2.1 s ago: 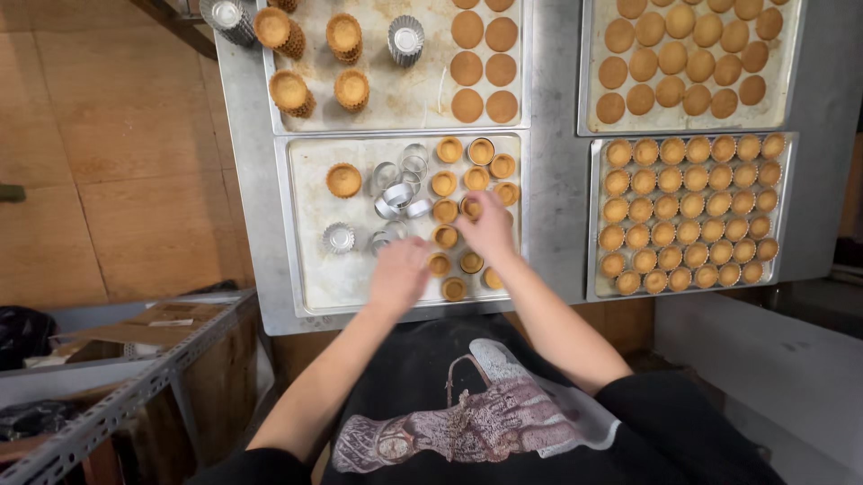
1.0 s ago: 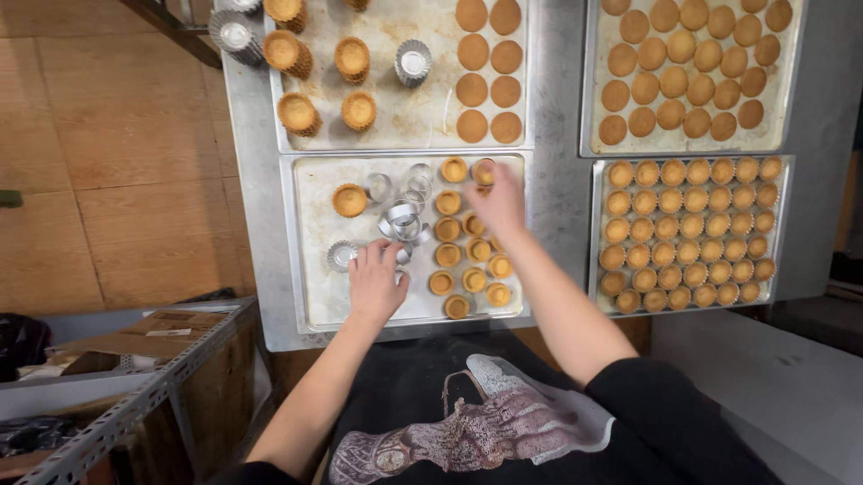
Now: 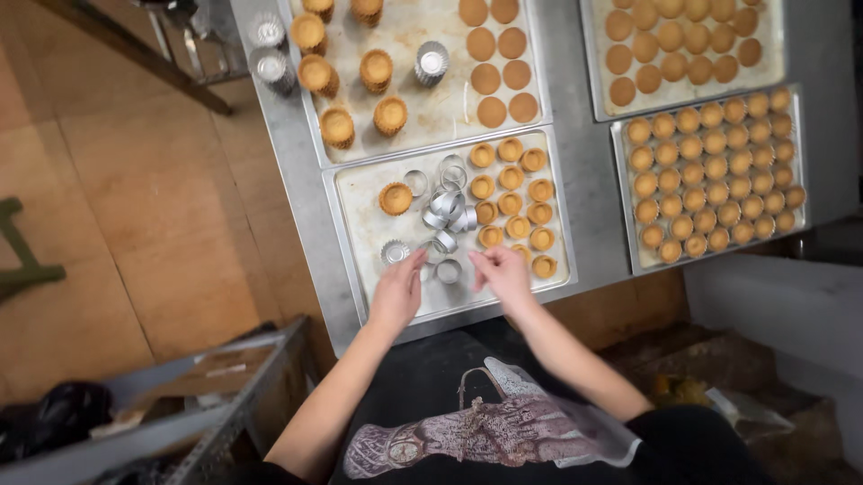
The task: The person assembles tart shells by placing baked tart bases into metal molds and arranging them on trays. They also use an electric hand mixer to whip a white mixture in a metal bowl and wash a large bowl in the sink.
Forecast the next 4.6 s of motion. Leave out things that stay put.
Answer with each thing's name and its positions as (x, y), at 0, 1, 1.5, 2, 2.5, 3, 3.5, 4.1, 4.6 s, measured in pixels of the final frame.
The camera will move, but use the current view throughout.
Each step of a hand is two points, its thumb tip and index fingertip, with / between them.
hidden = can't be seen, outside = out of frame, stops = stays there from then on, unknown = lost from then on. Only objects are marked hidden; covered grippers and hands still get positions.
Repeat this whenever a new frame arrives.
left hand: (423, 273)/(423, 258) (448, 340)/(467, 294) (187, 190)/(189, 132) outside outside outside outside outside outside
right hand: (475, 255)/(475, 260) (469, 271)/(429, 250) (172, 160)/(102, 125) outside outside outside outside outside outside

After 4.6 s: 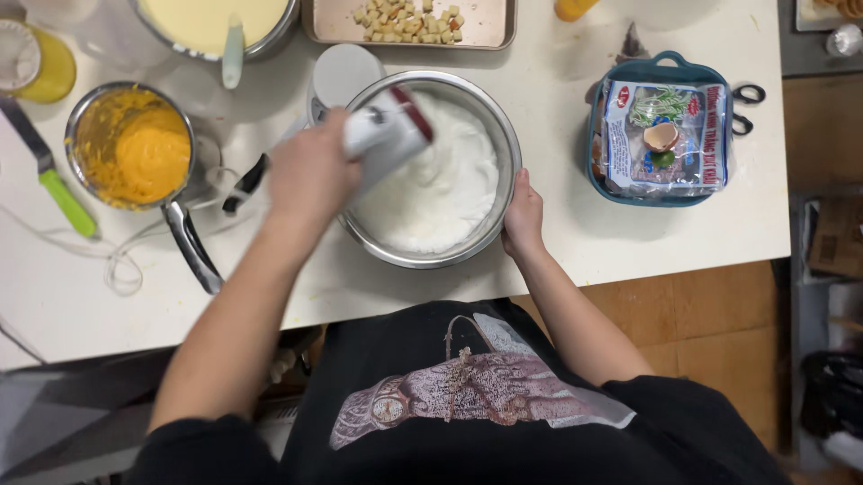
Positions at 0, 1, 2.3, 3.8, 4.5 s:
white and maroon electric hand mixer: (384, 135) (433, 194) (432, 193) (433, 162) (404, 189)
left hand: (355, 160)/(349, 131) (401, 220)/(395, 192) (390, 202)/(394, 175) (401, 180)/(397, 157) (388, 232)/(358, 177)

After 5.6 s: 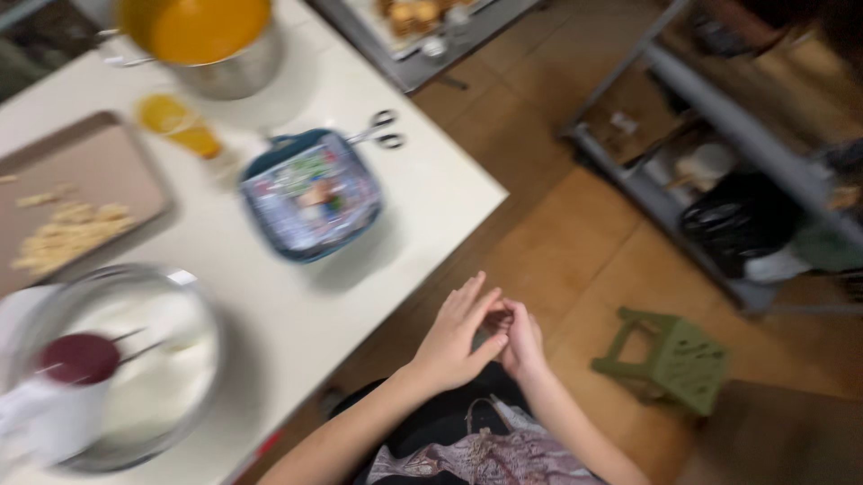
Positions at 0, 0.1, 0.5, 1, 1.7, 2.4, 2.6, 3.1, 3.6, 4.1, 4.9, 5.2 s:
left hand: (504, 341)/(497, 290) (582, 321)/(579, 270) (646, 161)/(637, 127) (555, 17)/(547, 15) outside outside outside outside outside outside outside outside
right hand: (511, 298)/(494, 302) (561, 278)/(525, 274) (640, 152)/(586, 167) (643, 35)/(638, 40) outside outside outside outside outside outside outside outside

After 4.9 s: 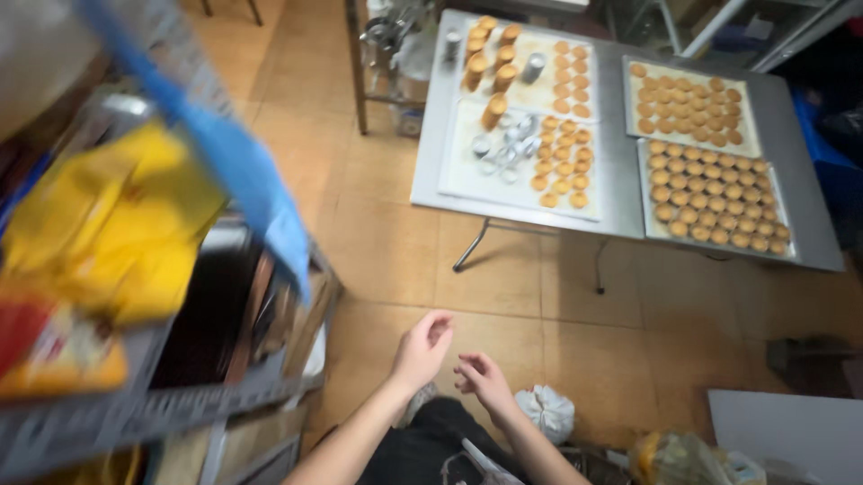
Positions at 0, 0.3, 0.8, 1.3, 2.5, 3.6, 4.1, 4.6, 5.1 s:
left hand: (450, 330)/(449, 319) (519, 132)/(515, 126) (502, 62)/(503, 67) (500, 92)/(491, 109) outside outside outside outside outside
right hand: (465, 366)/(463, 359) (526, 319)/(524, 316) (497, 207)/(494, 209) (477, 178)/(474, 180) outside outside outside outside outside

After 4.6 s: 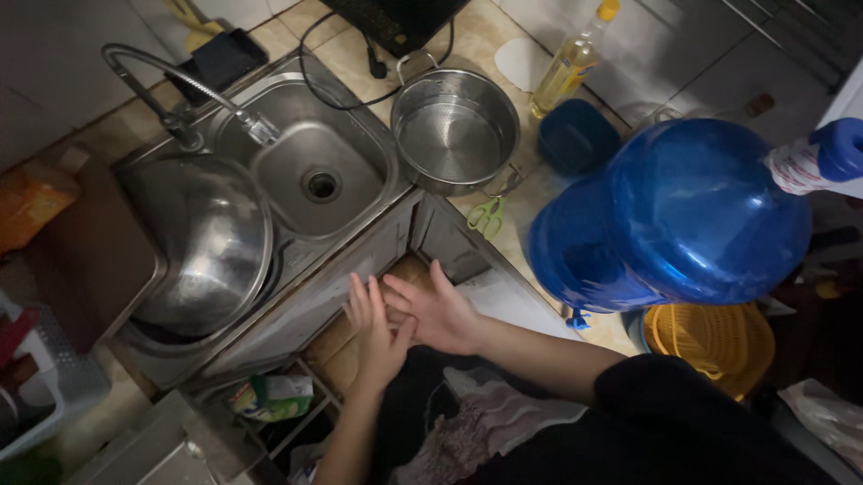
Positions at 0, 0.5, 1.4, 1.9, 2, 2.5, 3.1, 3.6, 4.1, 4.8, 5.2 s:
large empty steel bowl: (196, 245) (196, 245) (196, 245) (196, 245) (196, 245) (196, 245) (196, 245) (196, 245) (196, 245) (223, 167) (176, 303)
left hand: (416, 316)/(371, 277) (368, 350)/(299, 314) (317, 266)/(257, 261) (320, 261)/(270, 258) (318, 264)/(269, 263) (312, 279)/(276, 278) (311, 334)/(281, 338) outside outside (231, 423)/(211, 418) outside/(282, 475)
right hand: (438, 261)/(382, 281) (363, 285)/(318, 311) outside outside outside outside (288, 220)/(280, 218) (312, 419)/(310, 414) (270, 201)/(289, 221) (270, 116)/(270, 130) (275, 313)/(273, 290)

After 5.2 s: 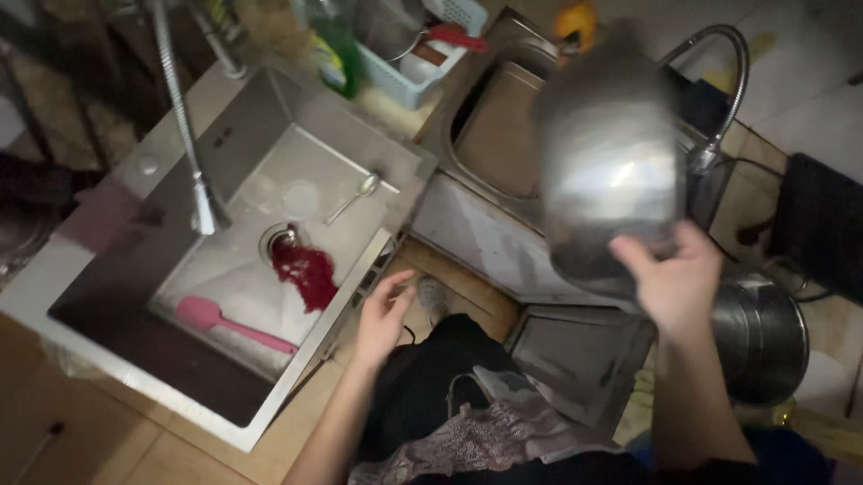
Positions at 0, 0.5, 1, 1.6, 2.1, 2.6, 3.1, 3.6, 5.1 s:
large empty steel bowl: (607, 162) (292, 339) (213, 308) (251, 282) (248, 265) (254, 260) (254, 260) (232, 268) (139, 267)
flexible chrome spray faucet: (202, 195) (202, 195) (202, 195) (202, 195) (202, 195) (202, 195) (202, 195) (204, 181) (278, 180)
left hand: (412, 289)/(413, 274) (203, 454)/(199, 420) (213, 395)/(169, 392) (247, 382)/(222, 377) (226, 368)/(205, 366) (208, 305)/(214, 296) (225, 214)/(243, 207) (216, 362)/(193, 391) (161, 409)/(166, 425)
right hand: (615, 240)/(634, 232) (379, 434)/(372, 426) (334, 323)/(315, 314) (228, 16)/(242, 10) (260, 7)/(258, 12) (234, 239)/(240, 245) (279, 203)/(283, 205) (233, 212)/(224, 192) (298, 205)/(292, 191)

